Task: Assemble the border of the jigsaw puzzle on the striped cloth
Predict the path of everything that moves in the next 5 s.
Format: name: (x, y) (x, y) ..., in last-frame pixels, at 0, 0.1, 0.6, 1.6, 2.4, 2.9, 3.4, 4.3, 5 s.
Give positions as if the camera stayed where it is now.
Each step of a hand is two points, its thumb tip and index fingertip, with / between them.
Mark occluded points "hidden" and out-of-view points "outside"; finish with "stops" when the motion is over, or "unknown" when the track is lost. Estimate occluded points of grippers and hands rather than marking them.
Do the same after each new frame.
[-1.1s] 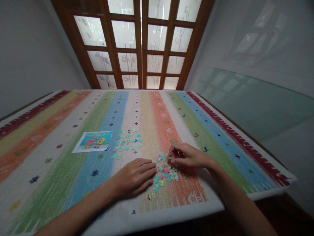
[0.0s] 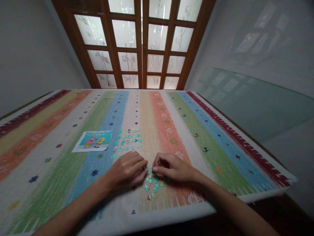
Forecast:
turquoise jigsaw edge piece: (147, 167) (139, 159) (127, 152) (127, 154) stops
multicoloured jigsaw edge piece: hidden hidden hidden hidden hidden hidden (171, 167) (144, 165) (134, 153)
left hand: (145, 168)/(147, 167) (139, 163)/(141, 161) (125, 157)/(127, 154) (128, 156)/(128, 156) (144, 170)/(148, 172) (144, 170)/(148, 172) unknown
right hand: (153, 172)/(157, 170) (155, 168)/(158, 168) (159, 163)/(162, 164) (171, 171)/(171, 168) (176, 170)/(175, 169) (175, 172)/(175, 169) (172, 170)/(174, 168) (158, 170)/(156, 162) (170, 153)/(166, 150)

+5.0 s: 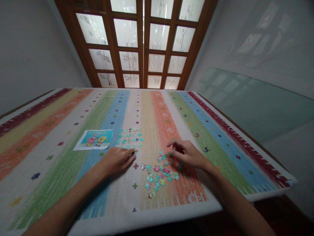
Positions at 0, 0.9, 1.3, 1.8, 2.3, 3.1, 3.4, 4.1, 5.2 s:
turquoise jigsaw edge piece: hidden hidden hidden hidden hidden hidden hidden (180, 169) (159, 170)
left hand: (135, 156)/(134, 156) (135, 156)/(134, 155) (145, 171)/(146, 172) (146, 172)/(144, 174) (146, 174)/(141, 181) (144, 172)/(139, 175) (146, 174)/(142, 178) (146, 174)/(141, 178) (155, 178)/(159, 172)
right hand: (171, 153)/(167, 150) (177, 183)/(174, 172) (178, 181)/(174, 171) (178, 178)/(172, 173) (178, 180)/(174, 174) (172, 170)/(171, 169) (178, 174)/(172, 173) (182, 177)/(176, 173) (159, 181)/(162, 172)

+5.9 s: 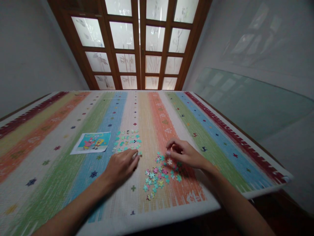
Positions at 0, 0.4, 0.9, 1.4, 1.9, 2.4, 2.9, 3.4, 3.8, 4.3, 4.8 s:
left hand: (138, 157)/(138, 154) (136, 158)/(136, 158) (140, 163)/(141, 163) (149, 179)/(146, 176) (150, 186)/(147, 175) (149, 182)/(146, 176) (147, 180)/(147, 176) stops
right hand: (165, 154)/(168, 152) (173, 148)/(176, 150) (181, 171)/(178, 164) (182, 181)/(180, 168) (183, 183)/(180, 168) (178, 180)/(174, 172) (182, 182)/(176, 175) (181, 183)/(178, 178) (180, 182)/(176, 177) (177, 178)/(173, 173) (179, 180)/(175, 175)

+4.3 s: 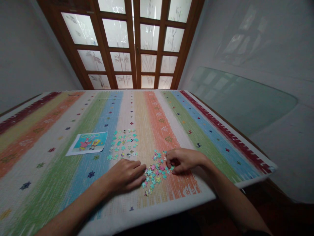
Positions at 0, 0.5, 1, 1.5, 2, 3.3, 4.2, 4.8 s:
turquoise jigsaw edge piece: hidden hidden (173, 170) (172, 169) (154, 170) (107, 167) stops
left hand: (145, 176)/(144, 174) (146, 175)/(145, 174) (146, 176)/(148, 174) (147, 178)/(150, 175) (151, 183)/(150, 177) (107, 166)/(104, 169) (124, 165)/(119, 167) (147, 172)/(139, 181)
right hand: (174, 174)/(170, 170) (176, 176)/(172, 171) (177, 172)/(174, 175) (176, 173)/(168, 172) (158, 173)/(159, 173) (159, 157)/(160, 159) (164, 147)/(164, 149) (166, 161)/(168, 162)

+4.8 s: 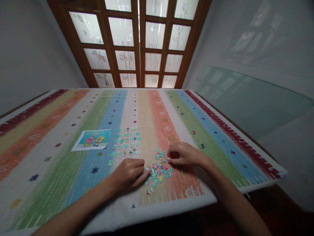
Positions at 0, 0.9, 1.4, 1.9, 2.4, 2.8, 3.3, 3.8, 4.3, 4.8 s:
left hand: (150, 171)/(142, 180) (150, 174)/(149, 174) (150, 173)/(150, 172) (149, 173)/(150, 174) (150, 175)/(155, 169) (151, 174)/(155, 167) (150, 173)/(153, 163) stops
right hand: (168, 161)/(171, 162) (168, 156)/(171, 159) (169, 158)/(166, 161) (168, 162)/(164, 165) (163, 169)/(163, 168) (165, 165)/(163, 167) (162, 166)/(152, 165) (162, 166)/(156, 168) (162, 168)/(158, 172) (165, 168)/(160, 172)

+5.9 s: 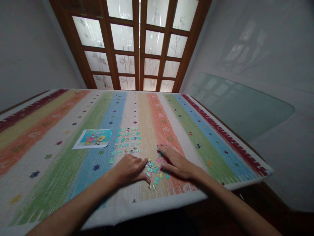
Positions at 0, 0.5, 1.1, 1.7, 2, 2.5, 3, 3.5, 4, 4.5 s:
pile of loose jigsaw pieces: (157, 171) (156, 172) (157, 171) (160, 168) (161, 168) (161, 170) (162, 168) (165, 167) (164, 166) (159, 166)
left hand: (152, 184)/(146, 164) (152, 177)/(148, 161) (154, 179)/(149, 156) (152, 179)/(141, 168) (153, 174)/(145, 170) (159, 188)/(149, 163) (156, 176)/(152, 159) (151, 174)/(151, 166) (152, 172)/(149, 169) (150, 176)/(142, 179)
right hand: (161, 167)/(156, 149) (158, 171)/(153, 151) (165, 164)/(156, 152) (176, 149)/(162, 143) (176, 147)/(161, 144) (171, 191)/(162, 149) (168, 187)/(160, 149) (175, 177)/(168, 152) (171, 180)/(165, 151) (155, 185)/(144, 169)

